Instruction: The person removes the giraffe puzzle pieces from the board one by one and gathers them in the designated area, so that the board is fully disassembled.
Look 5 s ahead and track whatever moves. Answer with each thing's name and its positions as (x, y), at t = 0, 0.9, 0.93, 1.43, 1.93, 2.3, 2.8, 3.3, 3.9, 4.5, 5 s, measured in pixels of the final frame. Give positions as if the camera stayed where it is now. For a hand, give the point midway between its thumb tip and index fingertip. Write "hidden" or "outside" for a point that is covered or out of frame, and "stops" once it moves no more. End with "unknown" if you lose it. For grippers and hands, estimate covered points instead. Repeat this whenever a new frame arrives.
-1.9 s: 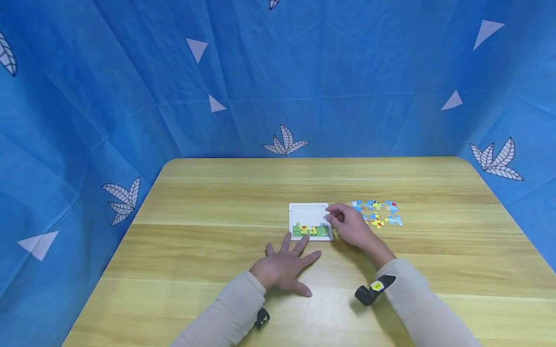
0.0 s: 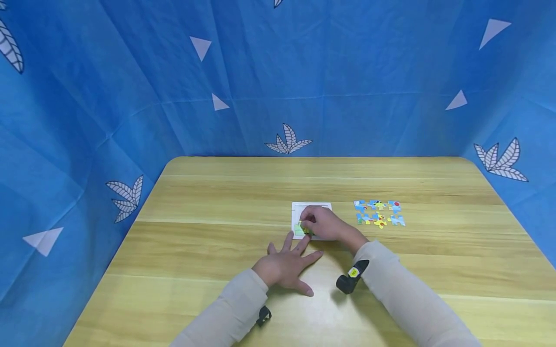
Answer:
green corner puzzle piece with yellow and red patch: (301, 229) (304, 223) (305, 223) (319, 221) (344, 228) (356, 233) (366, 235) (365, 235) (365, 235) hidden hidden
right hand: (303, 223) (306, 220) (306, 219) (320, 215) (344, 220) (358, 224) (369, 229) (369, 230) (369, 229) (356, 223) (335, 222)

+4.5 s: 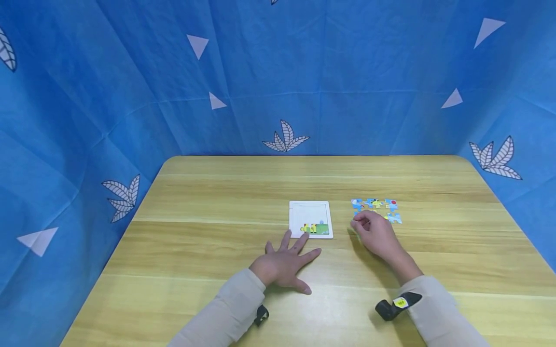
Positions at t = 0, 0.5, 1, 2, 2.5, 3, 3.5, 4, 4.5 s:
puzzle piece with yellow giraffe legs: (311, 228) (311, 228) (311, 228) (310, 229) (310, 227) (318, 225) (355, 223) (378, 229) (380, 234)
right hand: (354, 222) (333, 221) (317, 225) (315, 227) (314, 225) (322, 223) (357, 219) (383, 223) (386, 228)

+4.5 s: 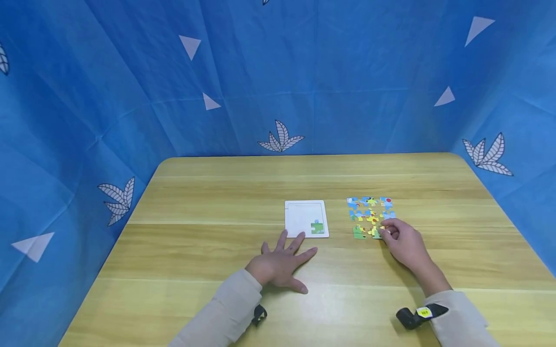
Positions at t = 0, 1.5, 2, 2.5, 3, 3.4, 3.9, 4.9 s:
green corner puzzle piece with blue tab: (317, 227) (317, 227) (317, 227) (317, 227) (316, 228) (316, 227) (315, 228) (390, 227)
right hand: (380, 227) (374, 220) (340, 222) (320, 224) (317, 224) (317, 222) (317, 224) (389, 217)

